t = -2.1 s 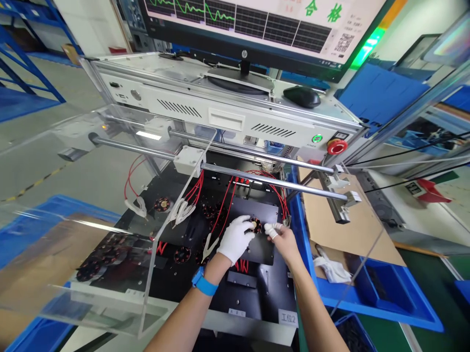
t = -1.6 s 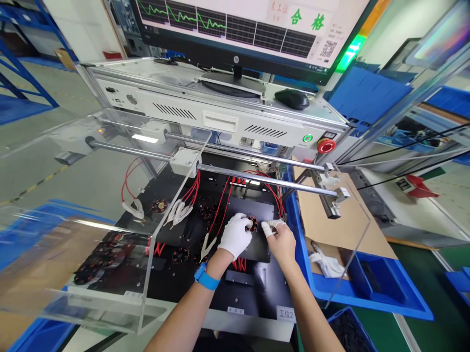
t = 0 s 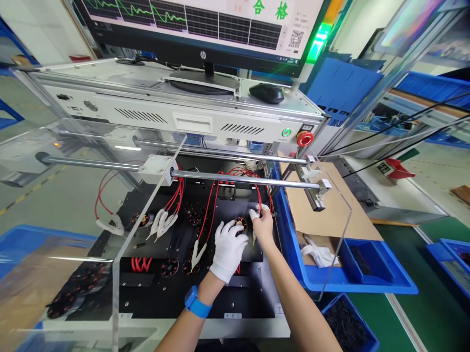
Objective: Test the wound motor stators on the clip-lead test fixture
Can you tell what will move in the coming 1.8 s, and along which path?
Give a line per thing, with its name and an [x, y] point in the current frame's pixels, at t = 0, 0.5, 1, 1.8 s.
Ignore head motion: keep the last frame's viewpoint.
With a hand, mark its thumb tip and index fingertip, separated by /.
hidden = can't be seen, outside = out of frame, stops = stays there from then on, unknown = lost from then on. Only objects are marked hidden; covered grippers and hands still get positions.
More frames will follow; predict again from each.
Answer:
white test clip with red leads: hidden hidden [275, 216] [266, 225]
left hand: [245, 241]/[250, 241] [245, 241]/[249, 241] [241, 241]/[246, 239] [220, 244]/[211, 231]
right hand: [252, 211]/[255, 207] [253, 209]/[257, 205] [270, 219]/[272, 211] [268, 209]/[273, 204]

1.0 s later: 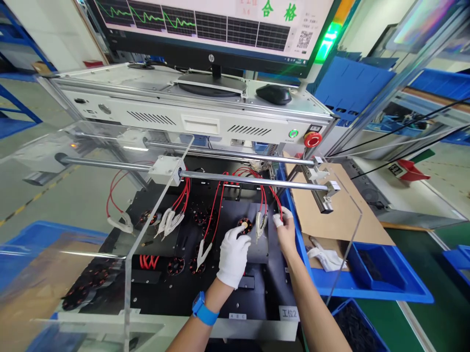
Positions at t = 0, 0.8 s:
white test clip with red leads: [280, 219] [271, 229]
left hand: [246, 244]/[251, 242] [225, 246]/[216, 233]
right hand: [275, 222]/[277, 215] [273, 212]/[278, 208]

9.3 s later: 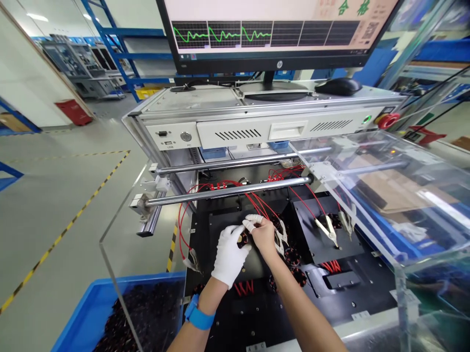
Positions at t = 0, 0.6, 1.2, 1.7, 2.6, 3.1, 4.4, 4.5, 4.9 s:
white test clip with red leads: [280, 244] [280, 244] [280, 244] [280, 244] [271, 245] [265, 246] [251, 239] [246, 239] [246, 239]
white test clip with red leads: [283, 234] [283, 234] [283, 234] [283, 234] hidden hidden hidden [270, 232] [270, 237]
left hand: [245, 245]/[245, 227] [245, 247]/[239, 221] [246, 247]/[231, 217] [235, 243]/[227, 222] [238, 257]/[244, 254] [240, 260]/[245, 259] [246, 255]/[249, 253] stops
right hand: [245, 220]/[246, 218] [249, 226]/[244, 227] [243, 232]/[240, 237] [239, 238]/[236, 238] unknown

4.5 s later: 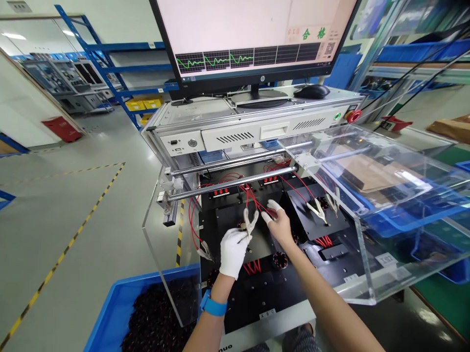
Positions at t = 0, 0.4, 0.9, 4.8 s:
wound motor stator: [243, 226] [243, 226] [243, 226] [234, 230]
left hand: [249, 236]/[251, 234] [249, 237]/[251, 234] [247, 239]/[250, 235] [334, 256]/[330, 258]

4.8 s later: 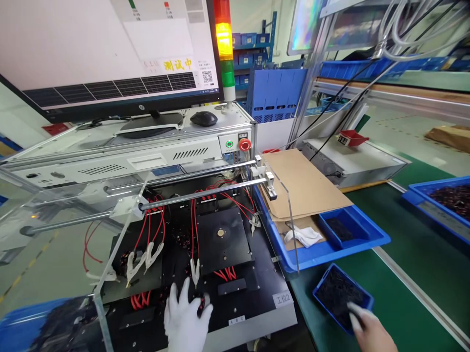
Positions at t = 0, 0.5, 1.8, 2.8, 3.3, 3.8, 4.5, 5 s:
wound motor stator: [201, 303] [220, 234] [224, 232] [225, 233] [225, 232] [220, 233] stops
left hand: [204, 302]/[202, 303] [225, 240]/[221, 232] [226, 238]/[225, 224] [226, 238]/[225, 224] [226, 238]/[224, 222] [225, 242]/[210, 217] [223, 239]/[209, 220] [208, 244]/[213, 234]

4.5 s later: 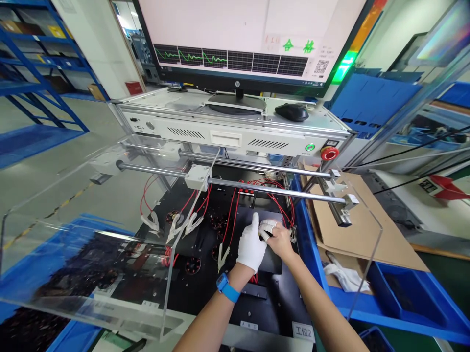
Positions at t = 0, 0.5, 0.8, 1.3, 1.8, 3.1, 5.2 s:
white test clip with red leads: [293, 233] [291, 229] [290, 227] [280, 242] [274, 234] [267, 242] hidden
left hand: [261, 239]/[254, 214] [247, 237]/[254, 230] [260, 242]/[265, 241] [267, 246]/[269, 246] [267, 245]/[270, 245] [233, 253]/[228, 242] [142, 214]/[133, 203]
right hand: [262, 231]/[258, 231] [273, 221]/[275, 211] [284, 225]/[297, 210] [274, 224]/[275, 219] [281, 215]/[280, 213] [286, 230]/[290, 221] [166, 240]/[188, 227]

